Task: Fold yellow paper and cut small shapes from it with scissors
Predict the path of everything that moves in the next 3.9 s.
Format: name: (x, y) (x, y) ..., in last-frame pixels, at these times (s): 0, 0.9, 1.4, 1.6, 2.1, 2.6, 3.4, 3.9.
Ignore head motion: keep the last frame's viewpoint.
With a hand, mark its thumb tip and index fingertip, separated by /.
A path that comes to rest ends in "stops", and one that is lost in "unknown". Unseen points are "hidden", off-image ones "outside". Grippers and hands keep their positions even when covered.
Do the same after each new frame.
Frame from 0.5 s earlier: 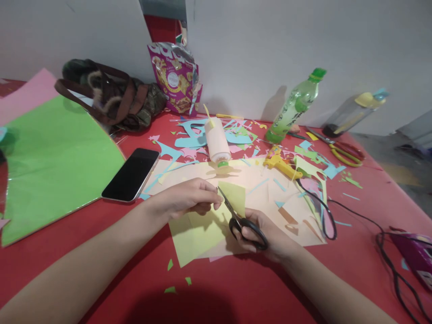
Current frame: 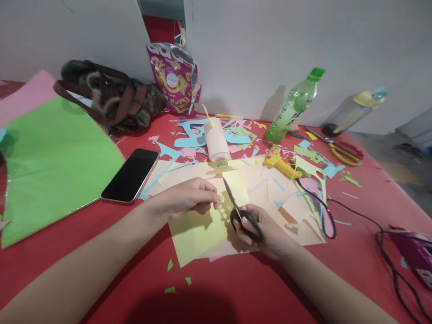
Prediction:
black-handled scissors: (239, 213) (246, 214) (253, 210) (259, 204) (260, 203) (240, 215) stops
small yellow paper piece: (221, 201) (231, 226) (235, 218) (239, 212) (241, 209) (228, 189) (230, 195) (230, 197)
left hand: (225, 200)/(211, 209) (228, 229)/(216, 233) (231, 222)/(223, 231) (234, 219)/(230, 225) (238, 211)/(231, 223) (228, 191)/(226, 202) (230, 196)/(227, 209) (230, 197)/(227, 210)
right hand: (243, 219)/(245, 221) (231, 231)/(246, 216) (235, 221)/(251, 210) (240, 213)/(256, 205) (241, 212)/(258, 205) (242, 226)/(242, 216) (245, 227)/(241, 220) (245, 226)/(241, 222)

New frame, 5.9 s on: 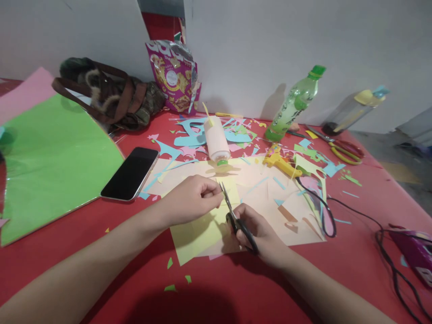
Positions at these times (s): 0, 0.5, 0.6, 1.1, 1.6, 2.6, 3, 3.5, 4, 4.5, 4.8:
black-handled scissors: (236, 221) (235, 216) (239, 212) (246, 211) (247, 211) (249, 209) (239, 216) stops
small yellow paper piece: (223, 193) (221, 195) (224, 202) (233, 223) (234, 221) (234, 197) (230, 187) (231, 191) (231, 194) stops
left hand: (221, 199)/(208, 206) (219, 200)/(207, 207) (221, 204)/(210, 211) (225, 227)/(215, 229) (229, 222)/(222, 231) (232, 197)/(228, 208) (228, 187)/(225, 199) (229, 191)/(227, 203) (229, 191)/(226, 205) stops
right hand: (239, 233)/(239, 225) (232, 226)/(242, 221) (237, 225)/(245, 215) (231, 229)/(249, 210) (234, 225)/(251, 210) (238, 218)/(251, 208) (247, 230)/(241, 216) (244, 223)/(241, 214) (246, 224)/(238, 217) stops

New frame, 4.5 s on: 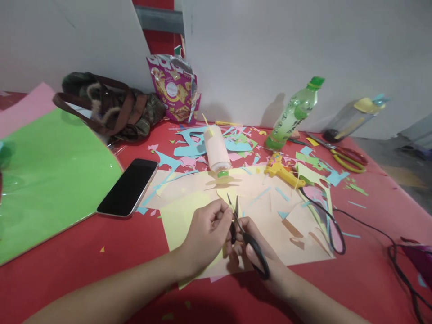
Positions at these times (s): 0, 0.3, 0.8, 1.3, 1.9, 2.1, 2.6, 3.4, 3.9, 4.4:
black-handled scissors: (242, 233) (242, 233) (241, 233) (241, 233) (241, 233) (240, 232) (240, 233) (238, 236) (251, 226) (251, 228)
small yellow paper piece: (233, 213) (233, 213) (232, 213) (233, 214) (232, 211) (232, 208) (231, 205) (226, 204) (237, 236) (237, 238)
left hand: (232, 210)/(228, 224) (233, 210)/(228, 225) (232, 210)/(227, 226) (231, 211)/(225, 225) (229, 210)/(224, 224) (230, 209)/(224, 223) (228, 206)/(221, 220) (223, 208)/(213, 218) (229, 239)/(221, 247) (229, 243)/(222, 251)
right hand: (247, 245)/(238, 237) (247, 243)/(239, 237) (247, 244)/(240, 237) (248, 245)/(240, 237) (245, 245)/(243, 237) (246, 244)/(243, 236) (246, 246)/(244, 236) (234, 246)/(244, 239) (239, 239)/(254, 226) (236, 240)/(254, 228)

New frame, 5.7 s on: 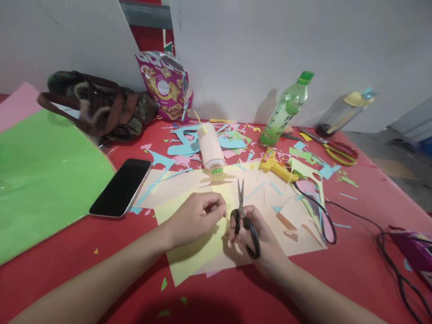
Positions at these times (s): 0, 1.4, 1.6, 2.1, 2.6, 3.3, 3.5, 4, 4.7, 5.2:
black-handled scissors: (242, 219) (235, 227) (235, 227) (235, 227) (235, 228) (232, 231) (230, 232) (229, 232) (246, 221) (250, 219)
small yellow paper piece: (225, 210) (226, 209) (226, 209) (226, 207) (225, 205) (219, 202) (218, 202) (215, 203) (231, 232) (232, 230)
left hand: (224, 208)/(220, 219) (224, 205)/(223, 219) (225, 206)/(222, 219) (225, 205)/(222, 218) (223, 204)/(219, 216) (216, 205)/(207, 217) (214, 206)/(207, 219) (210, 206)/(202, 217) (225, 234)/(217, 248) (223, 231)/(221, 244)
right hand: (241, 228)/(245, 221) (239, 239)/(236, 231) (238, 237)/(236, 231) (238, 238)/(237, 231) (237, 238)/(237, 230) (235, 243)/(235, 234) (233, 243)/(234, 236) (226, 240)/(236, 235) (230, 233)/(247, 221) (234, 228)/(252, 218)

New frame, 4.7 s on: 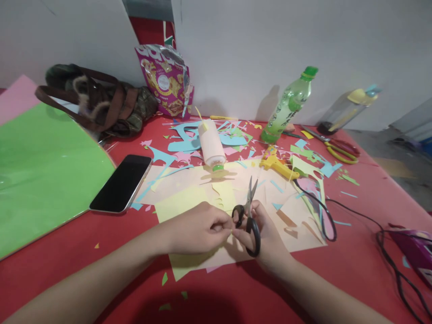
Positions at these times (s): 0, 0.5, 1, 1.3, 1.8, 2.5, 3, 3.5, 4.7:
black-handled scissors: (247, 218) (251, 215) (252, 214) (242, 219) (238, 227) (238, 226) (237, 227) (235, 230) (251, 214)
small yellow paper piece: (232, 229) (233, 226) (235, 222) (225, 202) (227, 204) (228, 204) (227, 204) (222, 203) (234, 227)
left hand: (225, 230)/(218, 244) (223, 227)/(222, 240) (230, 224)/(221, 236) (223, 202)/(218, 214) (224, 201)/(220, 215) (225, 201)/(221, 215) (222, 203)/(216, 215) (217, 204)/(208, 217) (228, 229)/(227, 240)
right hand: (231, 229)/(248, 218) (235, 224)/(253, 215) (236, 222)/(253, 214) (243, 232)/(244, 221) (251, 244)/(240, 230) (246, 238)/(240, 230) (243, 242)/(240, 232) (239, 247)/(240, 235) (235, 226)/(252, 215)

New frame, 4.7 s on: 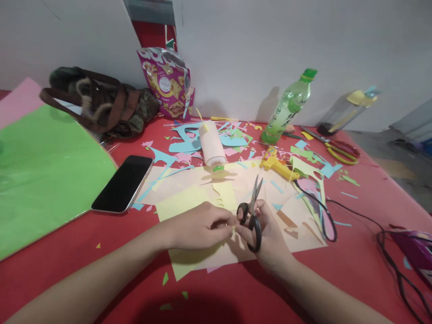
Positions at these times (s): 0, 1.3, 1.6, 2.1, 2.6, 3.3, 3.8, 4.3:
black-handled scissors: (251, 214) (238, 225) (237, 224) (236, 227) (233, 228) (241, 217) (247, 213) (247, 213)
small yellow paper piece: (234, 227) (229, 206) (228, 206) (226, 206) (221, 205) (228, 215) (232, 223) (234, 224)
left hand: (228, 229)/(227, 240) (227, 204)/(222, 216) (227, 205)/(221, 216) (224, 206)/(218, 217) (218, 207)/(209, 217) (228, 214)/(220, 224) (228, 228)/(223, 239) (232, 224)/(229, 234)
right hand: (235, 226)/(253, 215) (242, 239)/(241, 229) (242, 238)/(241, 230) (240, 241)/(239, 232) (231, 242)/(239, 233) (235, 228)/(247, 219) (234, 228)/(252, 213) (235, 225)/(252, 213)

